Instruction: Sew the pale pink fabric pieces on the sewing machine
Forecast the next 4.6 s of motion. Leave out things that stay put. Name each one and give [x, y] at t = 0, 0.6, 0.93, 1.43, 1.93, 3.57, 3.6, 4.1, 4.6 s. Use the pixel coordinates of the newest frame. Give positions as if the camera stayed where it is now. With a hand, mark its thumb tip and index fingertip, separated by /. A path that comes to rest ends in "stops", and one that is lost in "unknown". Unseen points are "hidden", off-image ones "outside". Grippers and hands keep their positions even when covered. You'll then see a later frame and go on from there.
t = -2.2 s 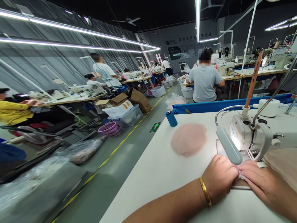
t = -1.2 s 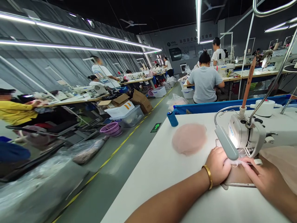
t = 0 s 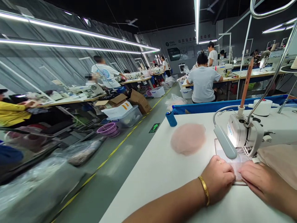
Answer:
pale pink sheer fabric piece: [237, 170] [235, 167] [234, 166] [233, 163] [229, 160] [234, 172] stops
left hand: [233, 178]/[232, 181] [233, 176]/[233, 177] [232, 173]/[232, 175] [230, 165]/[229, 167] [231, 172]/[224, 161] [230, 172]/[226, 168] [229, 172]/[226, 168] [228, 170]/[233, 167] [230, 173]/[235, 164]
right hand: [245, 178]/[242, 182] [248, 174]/[237, 170] [247, 175]/[234, 168] [244, 169]/[234, 161] [245, 169]/[235, 161] unknown

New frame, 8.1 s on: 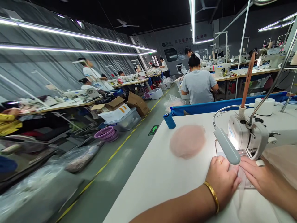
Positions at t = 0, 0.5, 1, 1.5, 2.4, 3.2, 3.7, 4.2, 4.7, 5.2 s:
pale pink sheer fabric piece: [241, 180] [238, 180] [240, 175] [238, 175] [236, 173] [235, 171] [234, 165] [237, 171] [238, 171] [237, 168]
left hand: [241, 179]/[236, 170] [238, 179]/[238, 169] [238, 180]/[237, 176] [233, 174]/[236, 174] [233, 169]/[232, 170] [230, 166]/[231, 166] [235, 174]/[224, 169] [239, 189]/[231, 182] [239, 190]/[234, 185] [237, 180]/[235, 176]
right hand: [246, 169]/[236, 161] [245, 199]/[242, 189] [246, 190]/[244, 189] [247, 182]/[239, 179] [247, 175]/[236, 170] [246, 170]/[236, 163] [252, 179]/[239, 170] [250, 179]/[238, 175] [252, 178]/[240, 175] [252, 172]/[238, 165]

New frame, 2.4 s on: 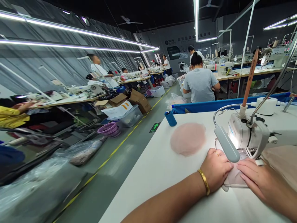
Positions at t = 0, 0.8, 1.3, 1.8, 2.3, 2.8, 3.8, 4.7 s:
pale pink sheer fabric piece: [235, 172] [234, 170] [234, 164] [236, 171] [237, 171] [236, 167] [235, 168] [234, 160]
left hand: [232, 168]/[231, 169] [229, 165]/[231, 165] [234, 173]/[224, 168] [237, 188]/[229, 180] [238, 189]/[233, 184] [236, 179]/[234, 175] [231, 176]/[233, 176] [227, 161]/[224, 166]
right hand: [246, 175]/[236, 169] [245, 170]/[236, 162] [250, 179]/[238, 169] [249, 179]/[237, 175] [250, 177]/[239, 174] [251, 172]/[237, 164] [249, 175]/[236, 169] [246, 173]/[235, 166]

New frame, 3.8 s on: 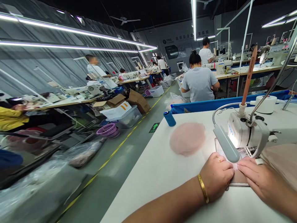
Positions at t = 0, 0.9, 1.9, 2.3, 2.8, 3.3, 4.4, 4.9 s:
pale pink sheer fabric piece: [235, 167] [233, 159] [186, 144] [186, 138] stops
pale pink sheer fabric piece: hidden hidden hidden hidden hidden [240, 208] [241, 198] [238, 193]
left hand: [231, 175]/[233, 175] [227, 160]/[224, 165] [170, 133]/[172, 141] [176, 131]/[174, 134] [178, 144]/[176, 139] [228, 201]/[238, 196] [234, 181]/[232, 182] unknown
right hand: [249, 173]/[236, 168] [246, 172]/[235, 165] [195, 135]/[197, 142] [191, 123]/[195, 118] [262, 187]/[251, 178] outside/[236, 219] [269, 199]/[270, 195] unknown

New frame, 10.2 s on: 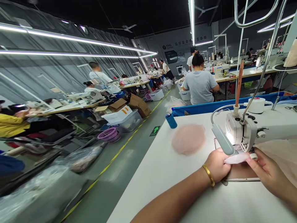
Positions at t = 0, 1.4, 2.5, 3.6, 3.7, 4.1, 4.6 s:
pale pink sheer fabric piece: [238, 159] [237, 168] [237, 173] [236, 169] [236, 169] [234, 165] [233, 163]
left hand: [229, 163]/[234, 167] [232, 168]/[230, 171] [231, 181]/[233, 182] [229, 174]/[229, 177] [229, 175]/[229, 177] [229, 167]/[228, 171] unknown
right hand: [246, 158]/[242, 155] [247, 169]/[242, 170] [243, 182]/[246, 184] [246, 172]/[237, 173] [246, 172]/[236, 172] [247, 167]/[238, 167] [245, 164]/[235, 158]

